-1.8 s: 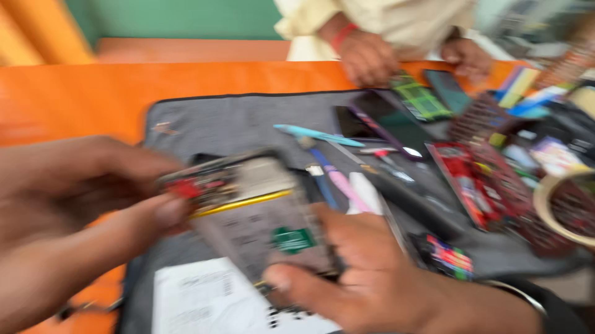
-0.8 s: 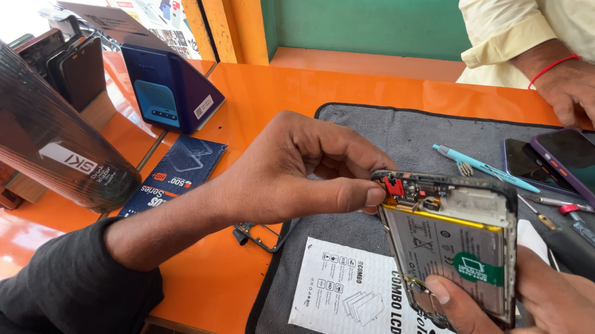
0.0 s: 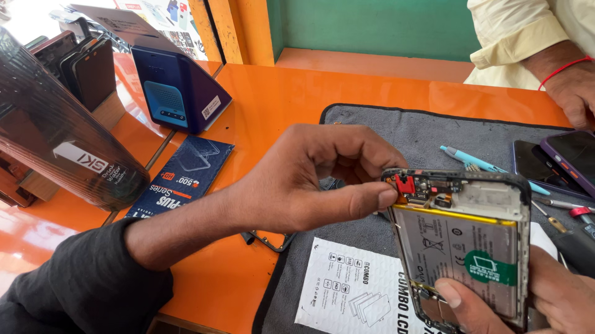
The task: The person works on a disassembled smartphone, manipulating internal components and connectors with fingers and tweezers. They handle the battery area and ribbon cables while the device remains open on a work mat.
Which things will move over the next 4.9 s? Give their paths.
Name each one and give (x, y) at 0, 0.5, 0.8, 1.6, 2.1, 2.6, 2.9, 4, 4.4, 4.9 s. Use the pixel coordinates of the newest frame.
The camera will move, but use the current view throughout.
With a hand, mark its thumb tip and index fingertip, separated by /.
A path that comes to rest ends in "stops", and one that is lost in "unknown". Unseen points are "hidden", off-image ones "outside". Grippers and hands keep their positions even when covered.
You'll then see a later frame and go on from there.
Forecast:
disassembled smartphone with exposed battery: (458, 252) (459, 262) (461, 256) (464, 263) (466, 255) (465, 253) (459, 256) (447, 257) (435, 258) (434, 263)
left hand: (384, 199)/(393, 185) (380, 211)/(383, 200) (376, 210)/(389, 192) (381, 206)/(379, 198) (383, 200)/(393, 189) (382, 202)/(402, 177) (383, 198)/(397, 182) (382, 188)/(388, 181) (386, 216)/(390, 205) (373, 209)/(384, 209)
right hand: (450, 286)/(471, 241) (452, 294)/(467, 252) (453, 290)/(464, 241) (452, 289)/(472, 245) (454, 294)/(474, 247) (456, 292)/(473, 240) (454, 289)/(468, 243) (458, 284)/(454, 230) (452, 289)/(451, 234) (446, 294)/(444, 244)

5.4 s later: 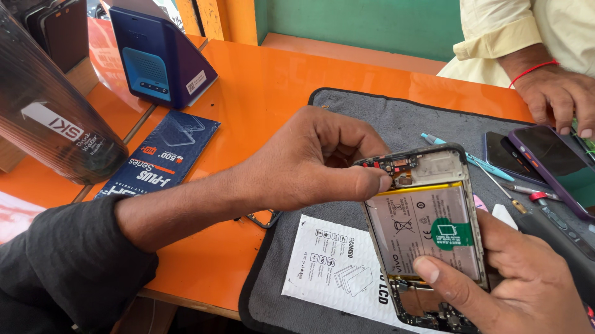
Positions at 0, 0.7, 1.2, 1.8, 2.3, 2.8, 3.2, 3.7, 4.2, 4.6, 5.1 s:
disassembled smartphone with exposed battery: (424, 236) (429, 234) (434, 235) (434, 234) (433, 236) (434, 233) (428, 234) (447, 230) (448, 232) (443, 225) (440, 229)
left hand: (383, 185)/(385, 180) (379, 160)/(385, 176) (377, 190)/(396, 178) (385, 195)/(396, 182) (379, 191)/(382, 186) (385, 191)/(381, 187) (390, 188)/(386, 184) (374, 202)/(406, 166) (374, 192)/(404, 164) (371, 179)/(395, 139) (394, 187)/(401, 135)
right hand: (427, 268)/(428, 224) (438, 263)/(440, 217) (445, 266)/(442, 216) (439, 264)/(440, 216) (438, 269)/(435, 216) (433, 267)/(435, 213) (438, 269)/(439, 218) (454, 264)/(451, 214) (454, 265)/(451, 213) (447, 254)/(442, 203) (446, 261)/(439, 204)

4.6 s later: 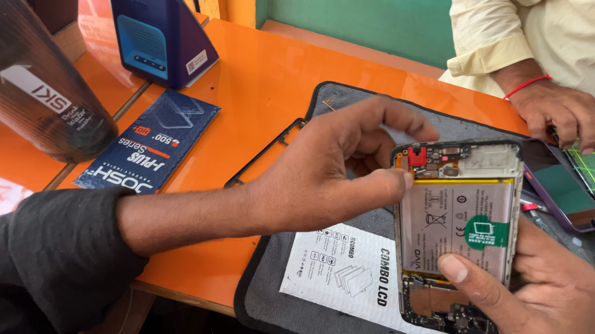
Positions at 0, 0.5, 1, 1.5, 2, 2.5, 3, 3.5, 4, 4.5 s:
disassembled smartphone with exposed battery: (456, 234) (454, 238) (453, 237) (450, 236) (442, 240) stops
left hand: (395, 184)/(419, 144) (423, 194)/(433, 140) (416, 181)/(434, 140) (408, 175)/(433, 137) (404, 184)/(419, 144) (410, 197)/(421, 147) (413, 200)/(407, 179) (412, 195)/(403, 165) (406, 192)/(421, 151) (404, 190)/(419, 169)
right hand: (451, 262)/(447, 210) (450, 268)/(445, 211) (449, 267)/(443, 213) (448, 265)/(445, 218) (442, 270)/(442, 215) (441, 271)/(438, 218) (443, 270)/(440, 217) (443, 271)/(437, 217) (443, 272)/(441, 220) (441, 277)/(435, 223)

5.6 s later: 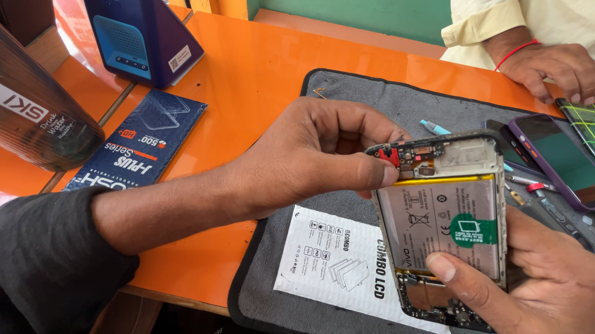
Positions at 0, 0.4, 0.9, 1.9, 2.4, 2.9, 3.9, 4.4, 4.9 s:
left hand: (385, 174)/(403, 155) (382, 176)/(398, 159) (388, 176)/(404, 154) (382, 179)/(400, 162) (388, 182)/(409, 157) (374, 185)/(394, 167) (387, 206)/(410, 164) (390, 196)/(409, 161) (395, 198)/(413, 161)

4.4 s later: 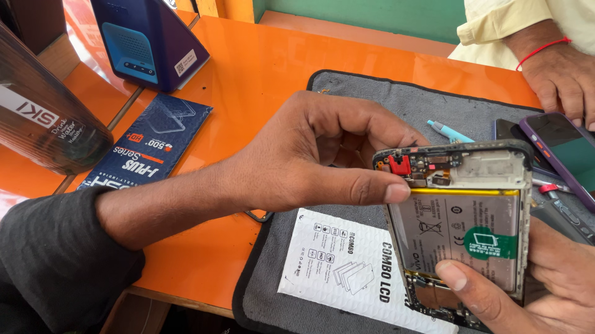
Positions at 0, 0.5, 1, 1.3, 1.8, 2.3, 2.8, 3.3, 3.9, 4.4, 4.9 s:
left hand: (398, 197)/(417, 162) (402, 199)/(421, 161) (391, 191)/(422, 148) (403, 192)/(430, 142) (405, 215)/(437, 131) (400, 193)/(427, 132) (400, 193)/(426, 140) (405, 188)/(435, 149) (393, 179)/(415, 161) (392, 187)/(412, 165) (390, 188)/(414, 166)
right hand: (452, 267)/(451, 206) (453, 266)/(451, 206) (454, 266)/(453, 210) (456, 267)/(457, 214) (455, 267)/(453, 208) (453, 267)/(454, 212) (455, 267)/(455, 211) (456, 265)/(456, 218) (448, 261)/(452, 216) (445, 258)/(453, 216) (446, 261)/(458, 220)

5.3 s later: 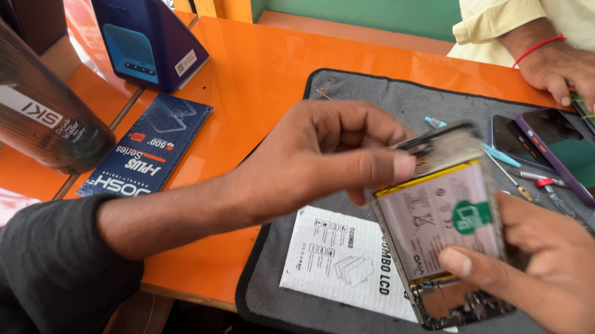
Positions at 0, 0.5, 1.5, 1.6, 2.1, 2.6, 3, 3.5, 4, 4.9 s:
disassembled smartphone with exposed battery: (441, 225) (450, 246) (407, 168) (404, 170) (402, 175) (403, 183) (402, 186) (401, 172) (404, 167) (406, 164)
left hand: (398, 171)/(410, 154) (406, 272)/(416, 261) (411, 187)/(430, 188) (408, 186)/(428, 186) (403, 189)/(426, 202) (408, 196)/(432, 208) (408, 197)/(430, 210) (407, 196)/(425, 198) (412, 196)/(427, 187) (415, 196)/(420, 192)
right hand: (454, 258)/(442, 211) (478, 240)/(457, 132) (427, 274)/(451, 236) (426, 278)/(449, 240) (426, 278)/(452, 244) (427, 287)/(444, 244) (428, 282)/(446, 243) (438, 248)/(445, 229) (434, 237)/(450, 224) (439, 232)/(457, 219)

